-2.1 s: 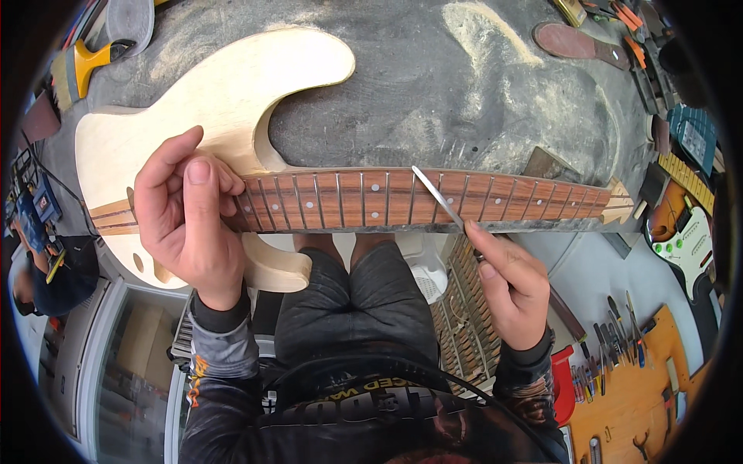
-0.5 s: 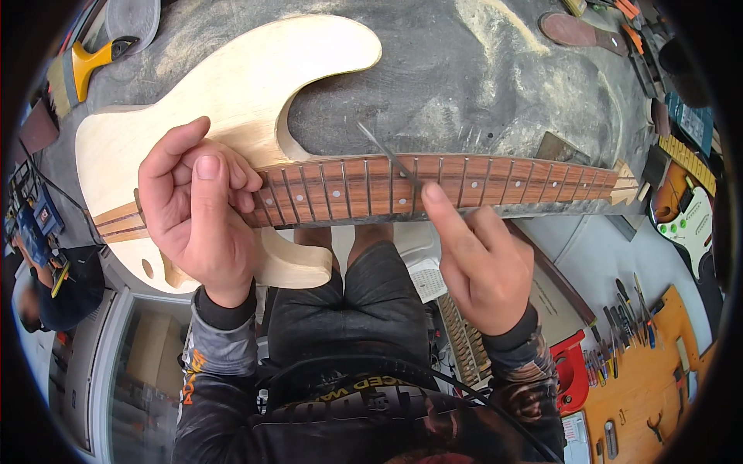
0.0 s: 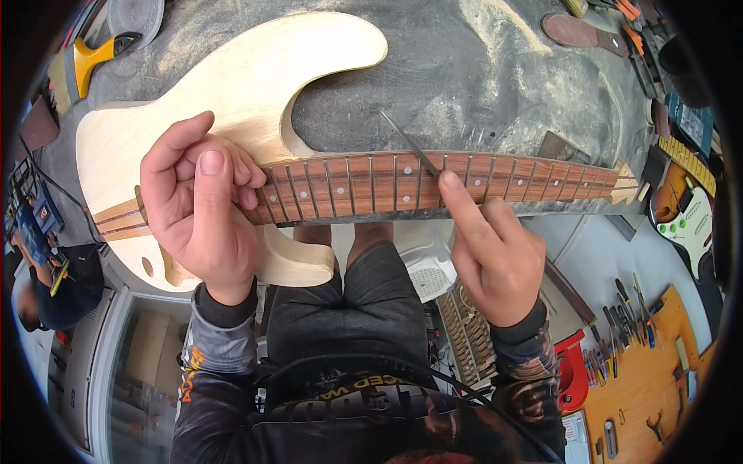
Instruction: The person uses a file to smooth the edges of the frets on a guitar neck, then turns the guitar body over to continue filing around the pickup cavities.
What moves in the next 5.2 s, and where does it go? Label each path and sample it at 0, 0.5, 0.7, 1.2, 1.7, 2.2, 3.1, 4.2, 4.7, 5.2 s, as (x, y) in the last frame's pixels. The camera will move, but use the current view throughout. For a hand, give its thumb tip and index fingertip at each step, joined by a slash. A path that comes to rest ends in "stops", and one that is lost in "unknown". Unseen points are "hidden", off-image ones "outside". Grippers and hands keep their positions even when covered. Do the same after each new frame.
thin metal file: (418, 152) (439, 191) (407, 157) (405, 160) (425, 184) (426, 186) (371, 160) (387, 162) (391, 182) (393, 187)
right hand: (466, 231)/(449, 177) (454, 258)/(456, 209) (461, 238)/(441, 185) (457, 236)/(436, 181) (461, 252)/(448, 197) (456, 256)/(448, 205) (443, 237)/(409, 183) (446, 235)/(419, 185) (434, 247)/(410, 193) (430, 255)/(409, 204)

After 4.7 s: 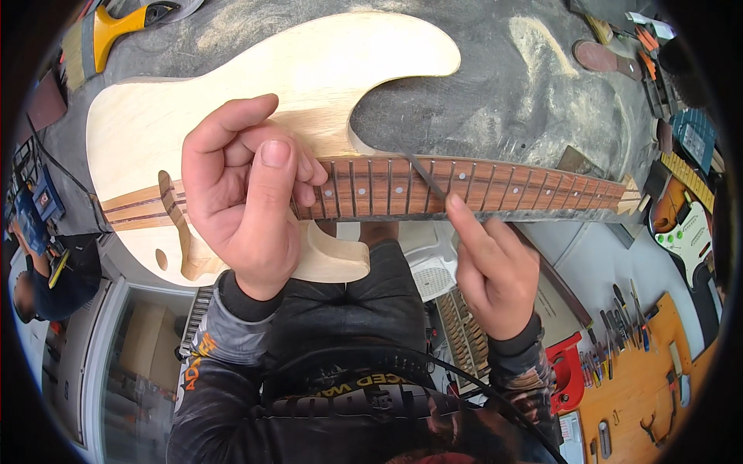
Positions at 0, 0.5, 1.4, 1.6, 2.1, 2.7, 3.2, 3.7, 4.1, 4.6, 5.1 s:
thin metal file: (432, 183) (432, 188) (406, 180) (418, 188) (416, 183) (421, 188) (414, 184) (401, 178) (393, 172) (400, 179) (414, 194)
right hand: (465, 247)/(454, 195) (460, 254)/(452, 205) (453, 251)/(434, 203) (451, 259)/(443, 210) (451, 249)/(438, 200) (453, 258)/(441, 209) (451, 254)/(434, 208) (451, 246)/(430, 200) (446, 244)/(421, 194) (444, 246)/(426, 197) (446, 258)/(436, 211)

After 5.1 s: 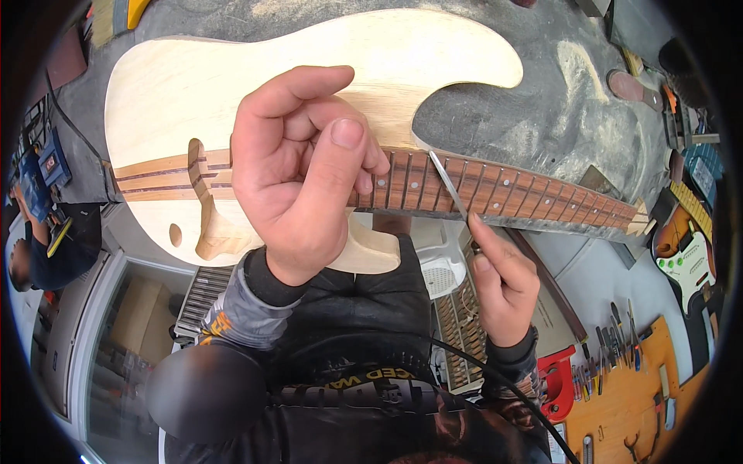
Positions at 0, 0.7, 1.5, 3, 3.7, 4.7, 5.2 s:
thin metal file: (453, 193) (428, 166) (417, 168) (428, 185) (399, 158) (409, 174) (414, 187)
left hand: (345, 123)/(334, 64) (226, 125)/(215, 54) (169, 108)/(163, 69) (174, 104)/(162, 67) stops
right hand: (474, 258)/(476, 211) (464, 244)/(453, 190) (460, 241)/(440, 193) (448, 257)/(445, 208) (450, 238)/(433, 188) (433, 250)/(431, 197) (430, 260)/(430, 210)

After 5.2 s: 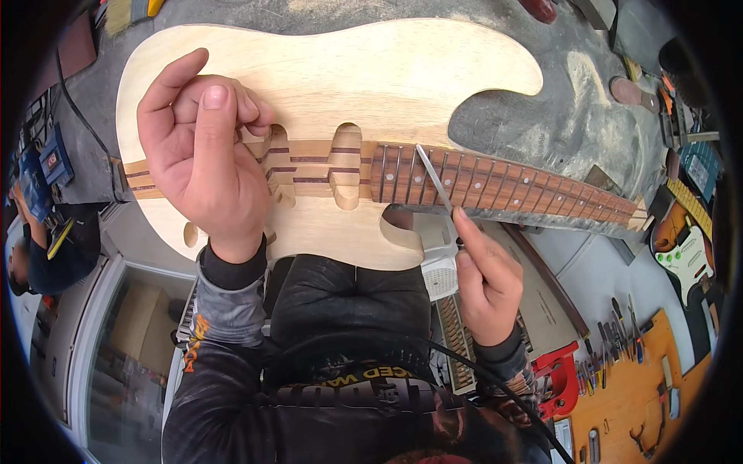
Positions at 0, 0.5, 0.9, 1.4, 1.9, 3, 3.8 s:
thin metal file: (439, 186) (440, 178) (427, 159) (415, 156) (419, 166) (423, 186) (388, 148)
right hand: (453, 257)/(458, 207) (463, 251)/(460, 206) (471, 239)/(460, 189) (458, 233)/(445, 184) (448, 242)/(443, 190) (443, 257)/(441, 208) (440, 233)/(413, 181)

